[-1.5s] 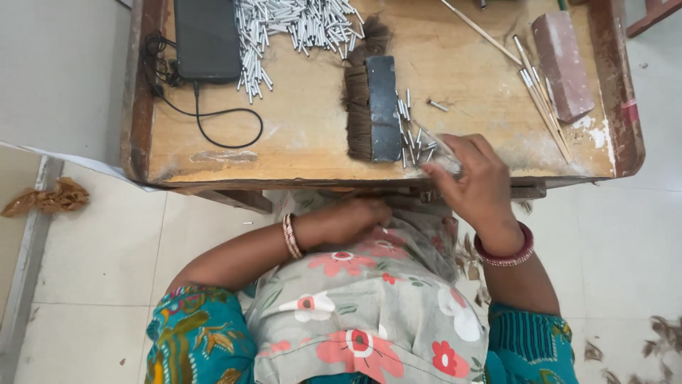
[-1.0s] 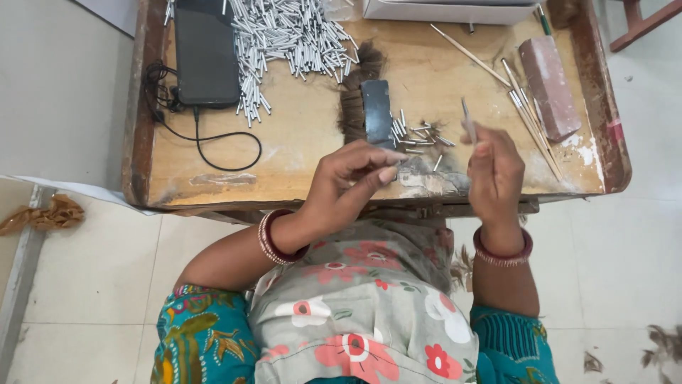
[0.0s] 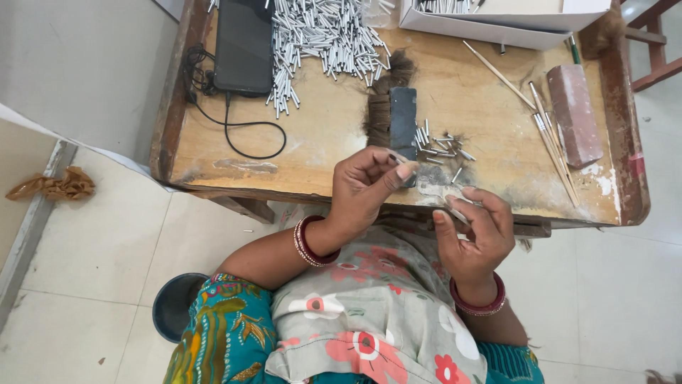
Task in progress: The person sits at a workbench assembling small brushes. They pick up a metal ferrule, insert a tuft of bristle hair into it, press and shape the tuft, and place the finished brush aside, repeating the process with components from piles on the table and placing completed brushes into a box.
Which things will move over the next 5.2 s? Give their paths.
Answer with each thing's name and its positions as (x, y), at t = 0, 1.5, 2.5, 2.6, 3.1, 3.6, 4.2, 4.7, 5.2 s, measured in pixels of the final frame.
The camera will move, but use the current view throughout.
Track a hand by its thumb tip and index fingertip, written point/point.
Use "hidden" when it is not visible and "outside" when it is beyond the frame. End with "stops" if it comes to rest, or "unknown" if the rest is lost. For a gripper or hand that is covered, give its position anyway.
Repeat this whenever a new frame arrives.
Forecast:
thin wooden poking stick: (450, 207) (459, 170) (444, 194) (433, 190) (428, 191) (454, 221) (465, 240) (469, 224) (468, 145)
metal ferrule with bristle tuft: (403, 165) (491, 139) stops
metal ferrule with bristle tuft: hidden hidden (412, 167) (403, 166) (396, 167) (420, 199) (423, 205) (435, 201) (483, 137)
left hand: (406, 173)/(404, 174) (389, 153)/(383, 136) (405, 172)/(412, 170) (394, 161)/(399, 159) (395, 167)/(398, 164) (416, 201)/(420, 192) (411, 202)/(417, 194) (422, 202)/(424, 179) (386, 155)/(384, 142)
right hand: (439, 205)/(453, 197) (463, 179)/(467, 172) (435, 200)/(455, 177) (439, 202)/(450, 183) (437, 198)/(443, 190) (427, 212)/(434, 201) (428, 218)/(435, 211) (451, 202)/(452, 197) (469, 163)/(476, 158)

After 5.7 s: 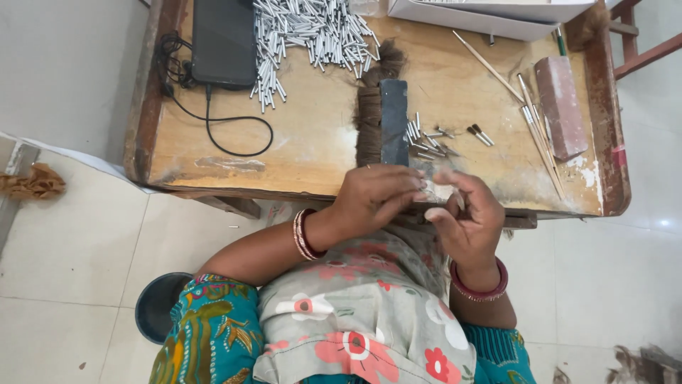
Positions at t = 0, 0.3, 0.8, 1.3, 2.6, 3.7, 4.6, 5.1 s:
thin wooden poking stick: (458, 198) (421, 185) (418, 187) (457, 227) (456, 141) (422, 184) (447, 221) (455, 235)
metal ferrule with bristle tuft: (423, 186) (389, 157) (394, 165) (420, 198) hidden (472, 135) stops
metal ferrule with bristle tuft: hidden hidden hidden hidden hidden (390, 154) (414, 195) (412, 204)
left hand: (414, 196)/(417, 183) (386, 156)/(393, 151) (391, 164)/(392, 169) (413, 204)/(417, 196) (383, 150)/(380, 131) (386, 158)/(389, 153) (406, 201)/(410, 193) (394, 192)/(402, 189)
right hand: (422, 207)/(437, 191) (432, 195)/(438, 185) (427, 193)/(431, 185) (423, 209)/(428, 201) (457, 151)/(463, 148) (430, 191)/(435, 178) (418, 209)/(423, 200) (418, 215)/(425, 207)

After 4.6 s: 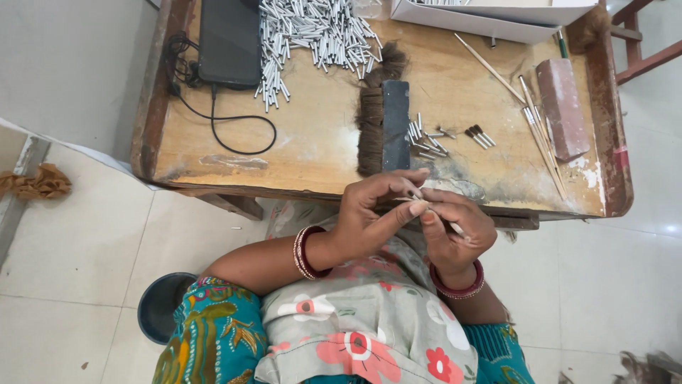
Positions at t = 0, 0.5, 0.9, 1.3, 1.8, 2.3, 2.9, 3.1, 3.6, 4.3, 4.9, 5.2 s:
thin wooden poking stick: (452, 224) (461, 239) (452, 246) (481, 134) (462, 132) (455, 126) (432, 181) (427, 181) (451, 204) (452, 242) (460, 131) (449, 120)
metal ferrule with bristle tuft: hidden hidden hidden hidden hidden (448, 131) (402, 155) (402, 159) (405, 174) (422, 197) hidden hidden
left hand: (412, 203)/(416, 196) (400, 194)/(408, 192) (416, 207)/(420, 201) (393, 145)/(390, 121) (384, 143)/(385, 129) (390, 148)/(392, 136) (397, 156)/(400, 152) (398, 161)/(401, 159) (405, 179)/(408, 178) (414, 199)/(415, 195) (380, 141)/(371, 117) (385, 145)/(381, 129)
right hand: (424, 212)/(428, 203) (424, 218)/(431, 211) (418, 229)/(424, 214) (476, 141)/(482, 135) (463, 146)/(473, 132) (447, 141)/(456, 133) (440, 191)/(446, 177) (438, 192)/(443, 183) (426, 202)/(439, 189) (424, 214)/(433, 209) (461, 140)/(466, 134) (447, 141)/(453, 136)

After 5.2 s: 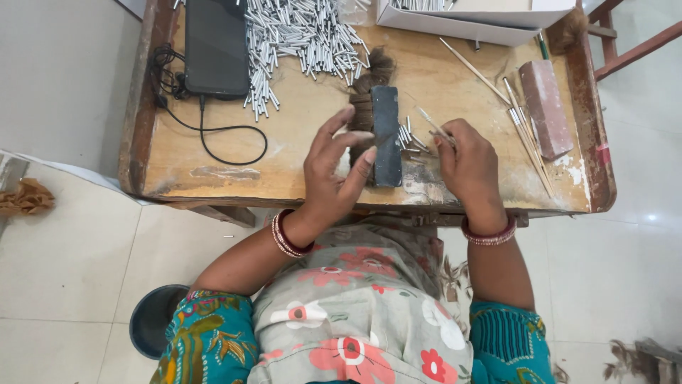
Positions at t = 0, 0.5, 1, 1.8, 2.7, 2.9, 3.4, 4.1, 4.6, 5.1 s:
thin wooden poking stick: (435, 125) (412, 199) (421, 177) (445, 218) (456, 225) (455, 144) (456, 149) (416, 187) (415, 190) (442, 224)
metal ferrule with bristle tuft: hidden (416, 161) (397, 158) (411, 193) (417, 194) hidden hidden hidden hidden hidden
metal ferrule with bristle tuft: hidden hidden hidden hidden hidden hidden (432, 146) (391, 165) (392, 170) (411, 197)
left hand: (372, 152)/(367, 137) (409, 166)/(412, 157) (387, 152)/(389, 151) (404, 197)/(407, 191) (410, 195)/(409, 182) (369, 146)/(362, 124) (386, 160)/(388, 149) (385, 165)/(387, 163) (388, 172)/(388, 175) (402, 205)/(404, 199)
right hand: (434, 145)/(439, 140) (412, 166)/(435, 162) (430, 186)/(436, 177) (416, 207)/(424, 196) (431, 201)/(436, 195) (449, 154)/(458, 148) (428, 152)/(443, 145) (423, 193)/(427, 183) (419, 195)/(424, 186) (414, 212)/(419, 205)

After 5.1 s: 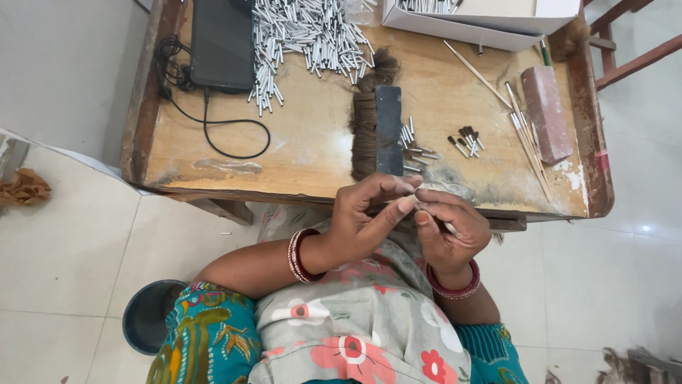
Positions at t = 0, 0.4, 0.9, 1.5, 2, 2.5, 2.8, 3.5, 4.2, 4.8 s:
thin wooden poking stick: (445, 223) (460, 235) (460, 205) (436, 136) (438, 182) (424, 185) (439, 208) (441, 235) (416, 122) (422, 184)
metal ferrule with bristle tuft: (416, 195) (417, 208) (430, 178) hidden hidden hidden hidden hidden hidden hidden
metal ferrule with bristle tuft: hidden hidden hidden hidden (407, 156) (402, 163) (412, 186) (415, 199) hidden hidden
left hand: (407, 203)/(408, 197) (405, 196)/(409, 199) (411, 185)/(408, 166) (380, 150)/(378, 136) (405, 162)/(407, 159) (399, 166)/(399, 170) (405, 184)/(403, 183) (412, 205)/(414, 200) (372, 150)/(368, 134) (389, 165)/(394, 161)
right hand: (418, 210)/(423, 203) (421, 219)/(428, 211) (439, 190)/(443, 185) (436, 148)/(442, 139) (427, 188)/(448, 163) (427, 189)/(434, 181) (417, 200)/(429, 190) (417, 212)/(426, 208) (418, 131)/(425, 128) (415, 195)/(439, 159)

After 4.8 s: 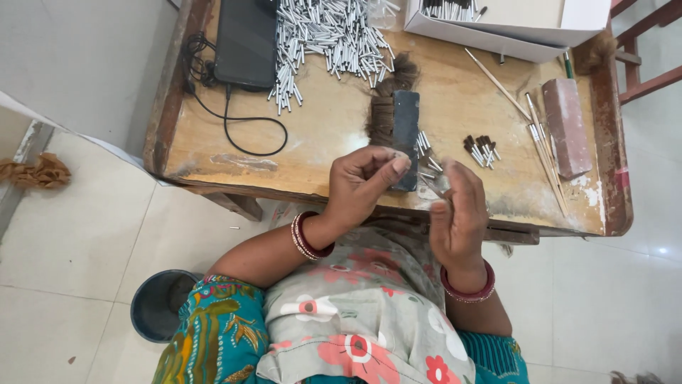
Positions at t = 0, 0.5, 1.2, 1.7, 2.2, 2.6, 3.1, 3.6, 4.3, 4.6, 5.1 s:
thin wooden poking stick: (433, 188) (426, 188) (455, 229) (449, 246) (450, 144) (432, 138) (441, 181) (427, 189) (460, 235) (452, 246) (479, 158)
metal ferrule with bristle tuft: (406, 162) (402, 167) (423, 205) (425, 200) hidden hidden hidden hidden hidden hidden hidden
metal ferrule with bristle tuft: hidden hidden hidden hidden hidden hidden (407, 165) (407, 169) (423, 207) (425, 200) (464, 146)
left hand: (401, 167)/(406, 163) (398, 167)/(402, 166) (410, 195)/(415, 194) (424, 207)/(422, 211) (394, 147)/(390, 127) (390, 148)/(388, 134) (403, 170)/(406, 165) (405, 170)/(406, 171) (412, 197)/(416, 199) (418, 207)/(420, 203) (382, 148)/(375, 120)
right hand: (425, 198)/(450, 164) (429, 192)/(435, 185) (429, 216)/(433, 209) (427, 223)/(432, 221) (449, 149)/(456, 145) (436, 149)/(442, 144) (421, 199)/(452, 167) (433, 192)/(440, 185) (428, 217)/(436, 209) (428, 219)/(436, 215) (465, 161)/(472, 156)

